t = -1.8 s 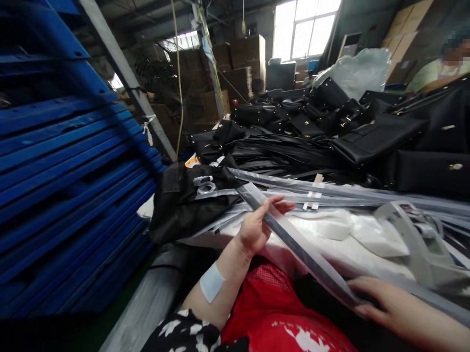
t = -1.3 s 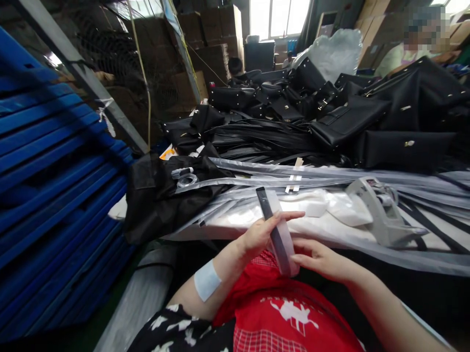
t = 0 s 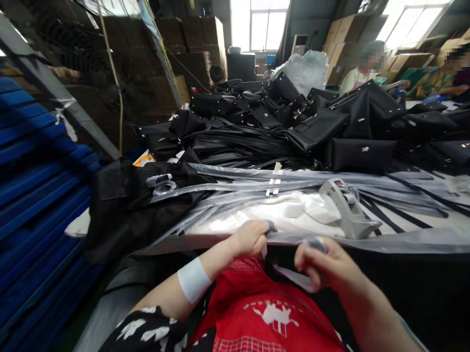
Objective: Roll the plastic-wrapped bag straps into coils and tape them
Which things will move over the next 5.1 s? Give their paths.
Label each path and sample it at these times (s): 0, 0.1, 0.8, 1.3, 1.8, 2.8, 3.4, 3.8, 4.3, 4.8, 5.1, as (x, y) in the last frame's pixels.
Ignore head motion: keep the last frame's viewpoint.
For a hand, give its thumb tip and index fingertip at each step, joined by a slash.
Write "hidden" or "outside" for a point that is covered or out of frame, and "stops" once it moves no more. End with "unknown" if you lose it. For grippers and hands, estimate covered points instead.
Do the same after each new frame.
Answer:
plastic-wrapped black bag strap: (288, 241) (298, 231) (298, 241) (272, 234) (282, 243) (266, 218) (259, 198) (271, 220) (274, 231) (289, 303) (283, 292)
left hand: (274, 234)/(279, 234) (278, 243)/(281, 251) (287, 249)/(283, 250) (283, 257)/(285, 234) (281, 220)/(286, 265) (277, 235)/(265, 227) (241, 180)/(266, 200) (281, 230)/(268, 236) (265, 207)/(281, 241) (289, 262)/(292, 256) (274, 270)/(283, 277)
right hand: (297, 248)/(291, 267) (307, 231)/(304, 247) (307, 239)/(307, 240) (280, 284)/(277, 296) (290, 246)/(284, 218) (308, 262)/(294, 273) (270, 240)/(267, 239) (290, 230)/(290, 246) (290, 231)/(283, 251) (285, 290)/(288, 289) (284, 302)/(291, 300)

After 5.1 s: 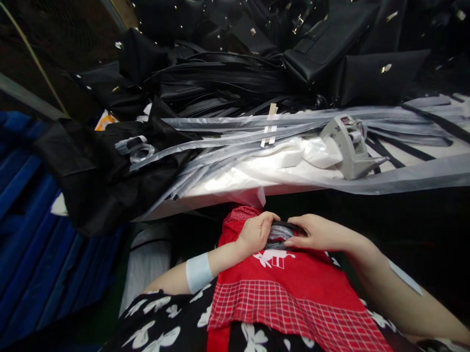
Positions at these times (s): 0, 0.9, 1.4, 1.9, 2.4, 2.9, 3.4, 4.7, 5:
plastic-wrapped black bag strap: (281, 234) (271, 233) (269, 230) (274, 232) (275, 231) (280, 235) stops
white tape strip: hidden hidden (264, 130) (289, 216) (291, 232) (283, 226) (282, 222) (284, 223) (283, 226)
left hand: (272, 217)/(281, 221) (269, 211)/(274, 219) (268, 210)/(273, 218) (277, 208)/(283, 219) (278, 208)/(284, 217) (282, 217)/(280, 230) (283, 223)/(286, 228) (287, 230)/(279, 220) (292, 232)/(285, 229)
right hand: (282, 242)/(288, 238) (270, 211)/(277, 215) (262, 140)/(260, 142) (305, 216)/(304, 211) (305, 235)/(303, 239) (283, 216)/(282, 220) (277, 213)/(278, 222) (283, 225)/(281, 225) (286, 225)/(280, 228)

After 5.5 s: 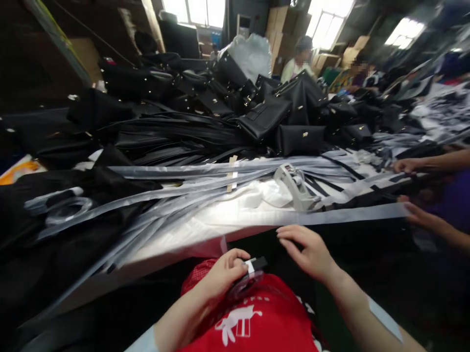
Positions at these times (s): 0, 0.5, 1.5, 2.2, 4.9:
plastic-wrapped black bag strap: (246, 279) (249, 279) (261, 250) (248, 247) (71, 204)
white tape strip: (250, 268) (251, 268) (262, 249) (248, 250) hidden
left hand: (253, 267)/(250, 260) (253, 264)/(250, 260) (261, 253)/(257, 238) (245, 246)/(248, 244) (111, 193)/(114, 194)
right hand: (287, 239)/(280, 236) (316, 190)/(315, 196) (280, 248)/(282, 255) (251, 261)/(253, 262) unknown

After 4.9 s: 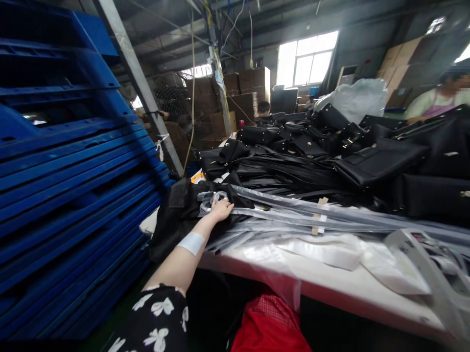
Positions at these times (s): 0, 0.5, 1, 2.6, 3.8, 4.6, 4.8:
plastic-wrapped black bag strap: hidden (291, 203) (337, 260) (354, 306) (330, 308) (359, 301) (339, 315)
left hand: (234, 201)/(234, 201) (288, 205)/(287, 201) (325, 267)/(316, 260) (307, 221)/(333, 227) (336, 308)/(341, 337) (339, 320)/(354, 340) (343, 296)/outside

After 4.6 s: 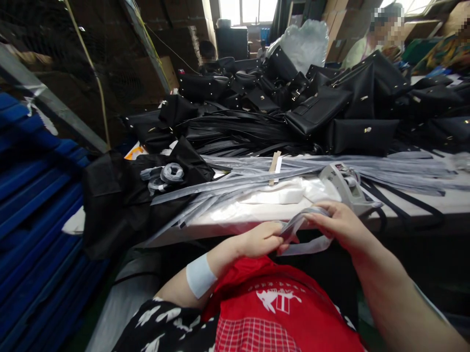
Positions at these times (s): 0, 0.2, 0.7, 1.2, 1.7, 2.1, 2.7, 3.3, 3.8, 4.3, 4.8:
plastic-wrapped black bag strap: (300, 223) (286, 238) (278, 216) (271, 216) (286, 233) (261, 201) (275, 221) (266, 198) (274, 213) (270, 222) (278, 263)
left hand: (287, 241)/(296, 249) (289, 224)/(292, 260) (280, 229)/(276, 219) (268, 223)/(289, 211) (283, 212)/(292, 253) (247, 190)/(273, 198) (266, 198)/(277, 238) (275, 206)/(275, 209) (275, 215)/(265, 229) (267, 206)/(276, 232) (275, 235)/(276, 227)
right hand: (299, 217)/(307, 226) (292, 223)/(286, 206) (314, 237)/(305, 257) (272, 269)/(264, 280) (299, 235)/(285, 211) (271, 253)/(265, 259) (294, 216)/(285, 219) (272, 237)/(268, 249) (316, 208)/(300, 218) (282, 219)/(272, 210) (274, 254)/(273, 248)

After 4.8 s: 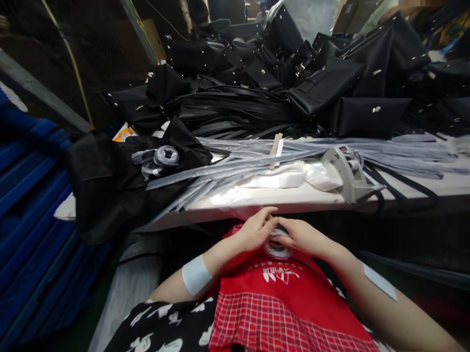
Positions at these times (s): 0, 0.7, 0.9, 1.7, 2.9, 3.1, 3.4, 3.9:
plastic-wrapped black bag strap: (278, 244) (275, 257) (273, 254) (265, 249) (269, 256) (275, 260) stops
white tape strip: hidden hidden hidden (279, 212) (280, 249) (277, 240) (278, 240) (277, 236)
left hand: (276, 218)/(276, 211) (281, 239)/(285, 241) (275, 237)/(278, 240) (267, 226)/(271, 235) (276, 234)/(277, 243) (279, 242)/(278, 248) (277, 241)/(276, 248) (275, 236)/(275, 242)
right hand: (274, 237)/(273, 231) (275, 254)/(277, 253) (274, 226)/(275, 224) (301, 197)/(297, 197) (287, 249)/(281, 248) (279, 231)/(279, 235) unknown

